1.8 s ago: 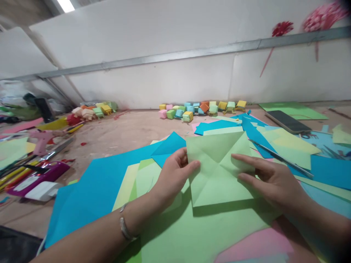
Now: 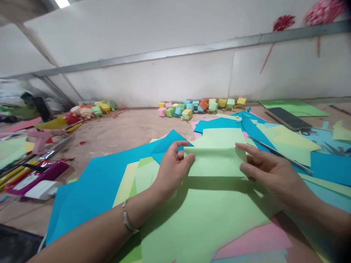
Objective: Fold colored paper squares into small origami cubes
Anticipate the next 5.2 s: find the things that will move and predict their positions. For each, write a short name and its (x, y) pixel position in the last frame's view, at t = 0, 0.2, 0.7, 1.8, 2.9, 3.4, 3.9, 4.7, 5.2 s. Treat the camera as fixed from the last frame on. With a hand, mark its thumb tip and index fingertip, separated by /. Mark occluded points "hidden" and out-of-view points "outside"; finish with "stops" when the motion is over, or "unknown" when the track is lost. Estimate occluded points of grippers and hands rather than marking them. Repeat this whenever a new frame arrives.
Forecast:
light green paper square: (216, 161) (217, 161) (227, 164) (221, 186) (226, 185) (229, 186) (230, 187) (230, 188) (225, 187)
left hand: (195, 153)/(190, 146) (195, 155)/(193, 145) (206, 169)/(219, 168) (198, 171)/(204, 174) (197, 176)/(208, 180) (215, 166)/(208, 174) (222, 199)/(208, 178) (214, 209)/(226, 214) (217, 215)/(214, 225)
right hand: (240, 161)/(235, 145) (239, 163)/(234, 154) (237, 164)/(230, 160) (238, 166)/(236, 172) (237, 167)/(241, 174) stops

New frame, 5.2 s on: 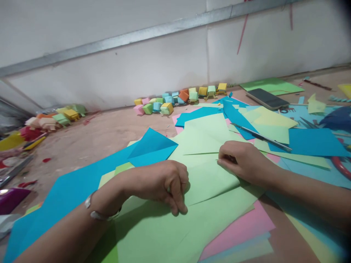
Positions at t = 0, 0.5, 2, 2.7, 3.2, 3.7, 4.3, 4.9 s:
light green paper square: (207, 181) (214, 183) (214, 182) (207, 178) (200, 179) (201, 198) (194, 173) (197, 156)
left hand: (195, 217)/(195, 227) (196, 208)/(207, 187) (200, 203)/(210, 171) (183, 166)/(185, 169) (186, 166)/(187, 169) (191, 171)/(207, 172) (186, 165)/(186, 152) (182, 167)/(180, 161)
right hand: (222, 158)/(226, 165) (221, 158)/(226, 165) (231, 174)/(243, 182) (222, 156)/(219, 163) (217, 158)/(209, 150) (228, 173)/(218, 182) (217, 178)/(203, 179) (217, 161)/(217, 164)

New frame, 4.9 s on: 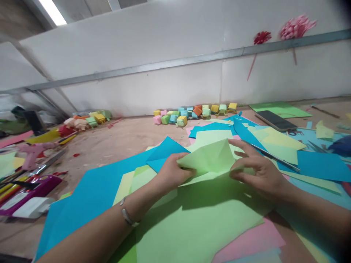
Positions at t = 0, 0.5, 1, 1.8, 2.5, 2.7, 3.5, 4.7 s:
light green paper square: (211, 165) (217, 165) (215, 174) (216, 188) (220, 183) (222, 184) (222, 187) (218, 188)
left hand: (196, 174)/(195, 168) (203, 168)/(198, 154) (195, 163)/(195, 168) (194, 174)/(196, 180) (204, 176)/(209, 183) (214, 168)/(207, 180) (215, 206)/(206, 185) (195, 178)/(203, 181)

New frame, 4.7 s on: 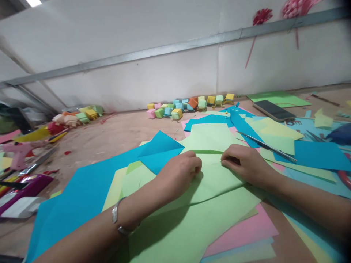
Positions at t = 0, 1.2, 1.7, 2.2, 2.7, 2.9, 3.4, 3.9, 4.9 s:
light green paper square: (213, 181) (213, 182) (220, 179) (223, 177) (222, 177) (222, 176) (214, 179) (212, 177) (206, 196)
left hand: (189, 172)/(198, 175) (170, 190)/(189, 215) (208, 193)/(214, 180) (211, 200)/(216, 179) (212, 199)/(214, 180) (212, 199)/(214, 179) (208, 194)/(205, 158) (188, 165)/(196, 165) (202, 202)/(204, 179)
right hand: (224, 161)/(224, 165) (225, 160)/(223, 164) (225, 159)/(224, 164) (233, 218)/(211, 202) unknown

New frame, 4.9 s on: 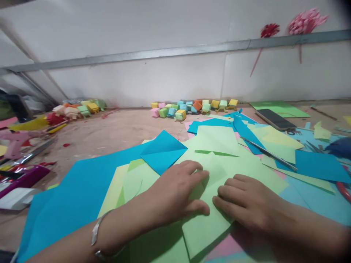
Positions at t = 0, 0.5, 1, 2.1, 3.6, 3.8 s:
light green paper square: (210, 199) (213, 196) (211, 193) (212, 190) (222, 190) (223, 191)
left hand: (206, 204)/(208, 181) (199, 200)/(200, 206) (201, 219)/(201, 229) (214, 220)/(208, 221) (239, 231)/(228, 209) (232, 239)/(221, 223)
right hand: (225, 203)/(218, 206) (234, 207)/(234, 214) (223, 189)/(234, 199) (224, 191)/(234, 197) (234, 188)/(238, 191) (233, 190)/(239, 191)

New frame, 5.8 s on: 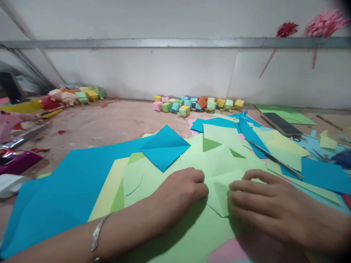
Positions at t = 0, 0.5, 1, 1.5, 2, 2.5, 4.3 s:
light green paper square: (216, 180) (220, 186) (216, 183) (215, 182) (215, 182) (214, 184) (219, 183)
left hand: (196, 188)/(199, 201) (208, 203)/(200, 207) (209, 209)/(201, 218) (209, 210)/(202, 222) (209, 215)/(213, 214) (209, 219)/(210, 215) (219, 223)/(210, 224)
right hand: (247, 206)/(240, 213) (236, 200)/(239, 207) (226, 187)/(239, 198) (223, 185)/(236, 197) (222, 185)/(236, 196) (223, 191)/(238, 192) (260, 187)/(238, 172)

